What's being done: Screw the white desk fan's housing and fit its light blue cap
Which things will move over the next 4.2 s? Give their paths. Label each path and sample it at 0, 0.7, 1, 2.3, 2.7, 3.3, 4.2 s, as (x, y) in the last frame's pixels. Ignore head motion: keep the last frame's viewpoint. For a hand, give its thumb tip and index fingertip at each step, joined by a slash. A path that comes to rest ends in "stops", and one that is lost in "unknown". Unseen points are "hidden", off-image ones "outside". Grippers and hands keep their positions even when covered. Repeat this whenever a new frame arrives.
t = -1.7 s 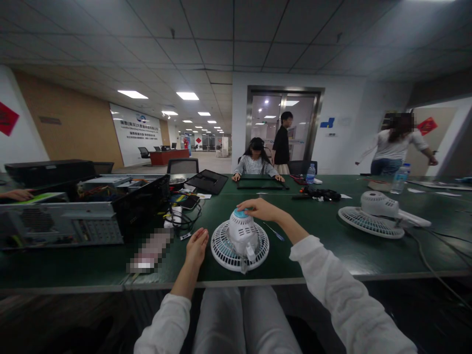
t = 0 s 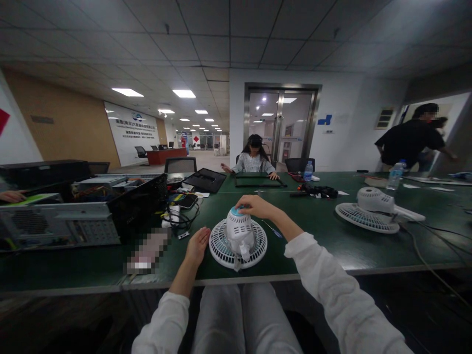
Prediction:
left hand: (202, 232)/(206, 229) (211, 236)/(213, 234) stops

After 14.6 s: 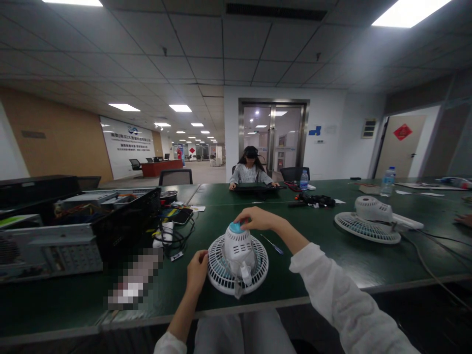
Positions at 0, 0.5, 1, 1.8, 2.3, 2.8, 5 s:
white desk fan: (238, 260) (238, 260) (238, 260) (246, 257) (295, 243) (329, 234) (307, 220)
light blue round cap: (236, 228) (236, 228) (235, 229) (254, 224) hidden hidden hidden
left hand: (208, 255)/(210, 254) (208, 255)/(210, 254) (208, 254)/(210, 254) (220, 242)/(221, 251) (290, 213)/(288, 216) (344, 214)/(334, 213) (297, 216)/(294, 210)
right hand: (242, 229)/(234, 225) (239, 231)/(234, 226) (234, 224)/(236, 223) (256, 223)/(251, 217) (320, 232)/(315, 230) (362, 233)/(355, 229) unknown

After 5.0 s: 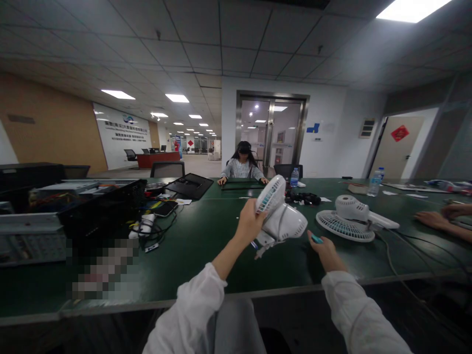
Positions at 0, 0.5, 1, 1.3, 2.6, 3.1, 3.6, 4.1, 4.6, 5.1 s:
white desk fan: (279, 216) (216, 247) (204, 247) (207, 249) (207, 249) (208, 252) (207, 252) (209, 256) stops
light blue round cap: hidden (309, 238) (306, 238) (300, 235) hidden hidden (260, 241) stops
left hand: (263, 212)/(261, 206) (199, 237)/(199, 235) (179, 243)/(178, 244) (174, 253)/(173, 249) unknown

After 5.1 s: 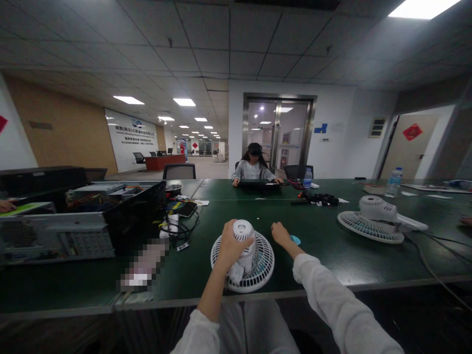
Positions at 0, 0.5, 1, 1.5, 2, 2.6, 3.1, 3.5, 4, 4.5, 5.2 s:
small screwdriver: hidden hidden hidden hidden (285, 245) (287, 233) (252, 214) (249, 212) (246, 215) (247, 214) (244, 217)
tiny screw: hidden (271, 226) (242, 223) (240, 227) hidden hidden hidden hidden hidden hidden hidden
right hand: (269, 232)/(272, 228) (274, 223)/(269, 223) (242, 222)/(242, 221) (242, 231)/(237, 233) (263, 222)/(256, 223) (293, 231)/(292, 233) (257, 202)/(257, 194) (253, 201)/(252, 194) (248, 204)/(242, 194) (249, 203)/(243, 191) (242, 204)/(234, 194)

